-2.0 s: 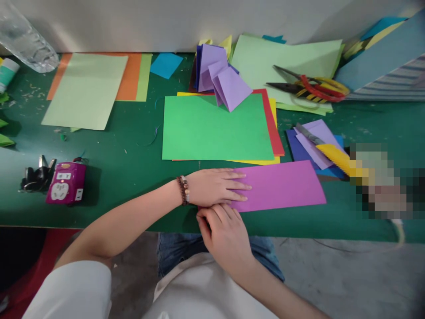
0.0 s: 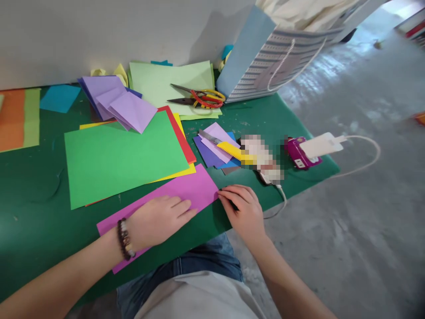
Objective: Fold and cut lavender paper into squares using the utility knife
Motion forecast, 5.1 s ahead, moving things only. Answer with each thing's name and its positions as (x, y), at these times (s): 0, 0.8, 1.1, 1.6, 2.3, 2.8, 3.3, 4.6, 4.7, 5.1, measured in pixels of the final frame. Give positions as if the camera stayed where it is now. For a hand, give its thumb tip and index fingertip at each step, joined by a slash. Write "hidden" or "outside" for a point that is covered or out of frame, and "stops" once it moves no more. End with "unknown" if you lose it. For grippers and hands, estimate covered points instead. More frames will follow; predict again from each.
folded magenta paper sheet: (161, 216) (160, 215) (160, 215) (161, 216) (164, 216) (163, 219) (162, 221) (167, 217) (167, 220) (168, 230)
left hand: (182, 217)/(197, 213) (194, 209)/(206, 198) (196, 211)/(205, 198) (196, 212)/(202, 201) (192, 212)/(203, 199) (184, 198)/(203, 191) (181, 182)/(200, 178) (153, 266)/(150, 223) (144, 265)/(151, 230) (99, 250)/(111, 248)
right hand: (222, 197)/(217, 194) (220, 196)/(215, 194) (214, 202)/(208, 200) (201, 211)/(196, 212) (180, 231)/(175, 232) (165, 246)/(159, 247) (143, 265)/(138, 268) (210, 205)/(212, 187) (212, 208)/(212, 189) (214, 185)/(214, 186)

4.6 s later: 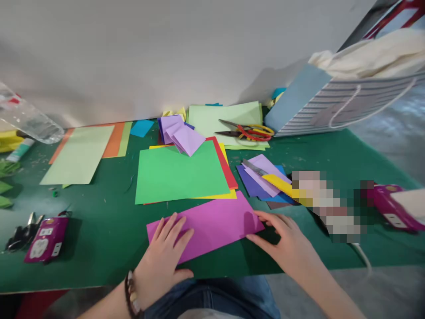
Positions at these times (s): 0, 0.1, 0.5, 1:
folded magenta paper sheet: (206, 228) (206, 230) (211, 233) (194, 210)
left hand: (188, 268)/(191, 228) (181, 263)/(191, 233) (163, 228)/(167, 232) (165, 199)/(162, 206)
right hand: (251, 230)/(255, 213) (254, 235)/(255, 215) (260, 207)/(258, 210) (234, 171)/(245, 178)

